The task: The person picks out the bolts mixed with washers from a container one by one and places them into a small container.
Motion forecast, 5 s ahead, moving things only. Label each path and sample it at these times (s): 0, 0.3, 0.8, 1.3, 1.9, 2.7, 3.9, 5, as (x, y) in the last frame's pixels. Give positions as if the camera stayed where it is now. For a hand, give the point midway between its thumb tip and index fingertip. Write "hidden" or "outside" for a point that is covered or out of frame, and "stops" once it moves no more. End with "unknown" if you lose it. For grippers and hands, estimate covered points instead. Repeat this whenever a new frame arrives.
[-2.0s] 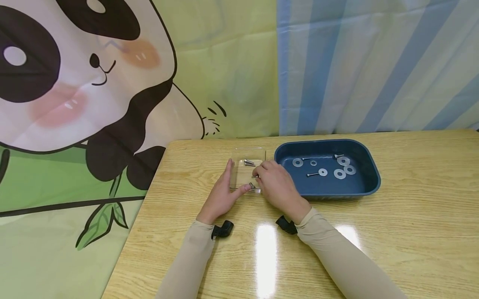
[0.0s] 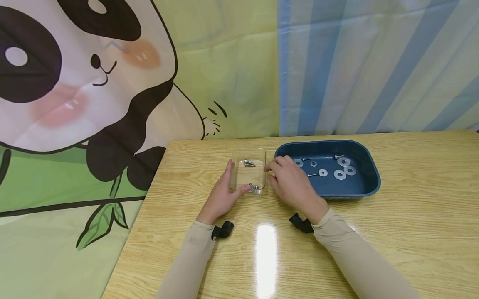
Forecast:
right hand: (265, 174) (270, 173) (282, 171) (294, 170) (305, 170) (310, 173) stops

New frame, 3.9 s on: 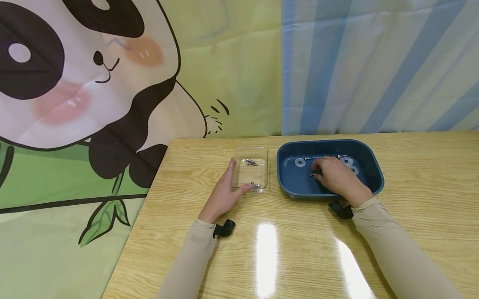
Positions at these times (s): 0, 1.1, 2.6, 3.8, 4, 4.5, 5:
silver bolt: (314, 175) (314, 172) (297, 164) (277, 168) (274, 169) (268, 170) (262, 171)
right hand: (312, 174) (315, 172) (297, 165) (277, 169) (274, 170) (268, 170) (262, 172)

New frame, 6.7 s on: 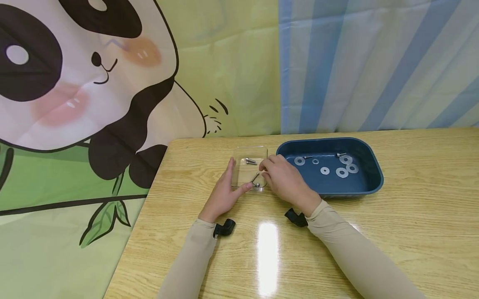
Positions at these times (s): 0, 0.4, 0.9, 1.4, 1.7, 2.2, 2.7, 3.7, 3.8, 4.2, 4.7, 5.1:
right hand: (260, 173) (263, 172) (269, 170) (276, 168) (281, 167) (287, 163) (294, 160) (300, 160) (300, 160) (301, 161) (303, 163) (306, 164)

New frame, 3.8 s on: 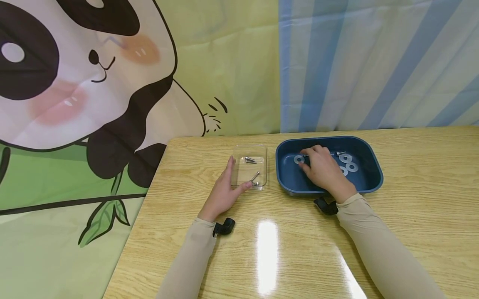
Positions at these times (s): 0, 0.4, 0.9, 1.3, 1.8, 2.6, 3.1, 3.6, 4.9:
silver bolt: (306, 155) (306, 155) (307, 156) (308, 159) (309, 168) (307, 166) (302, 161) (296, 160) (274, 165)
right hand: (299, 159) (301, 160) (302, 161) (306, 162) (308, 167) (308, 166) (303, 162) (295, 161) (273, 167)

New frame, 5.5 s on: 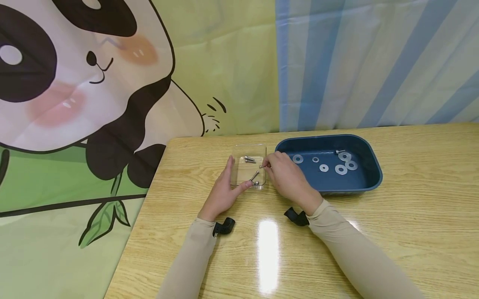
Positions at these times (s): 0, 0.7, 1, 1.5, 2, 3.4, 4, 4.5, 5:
silver bolt: (263, 167) (254, 169) (252, 171) (252, 175) (249, 170) (246, 167) stops
right hand: (263, 168) (254, 170) (252, 171) (251, 172) (251, 171) (275, 163) (290, 160) (302, 160) (313, 158)

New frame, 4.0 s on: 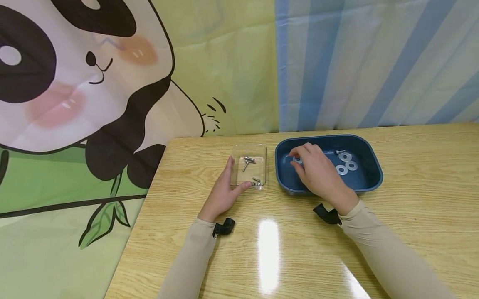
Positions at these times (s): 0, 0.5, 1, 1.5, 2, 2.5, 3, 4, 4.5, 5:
right hand: (290, 161) (302, 160) (313, 158) (325, 156) (331, 155) (334, 154) (334, 155) (339, 157) (339, 161) (340, 161)

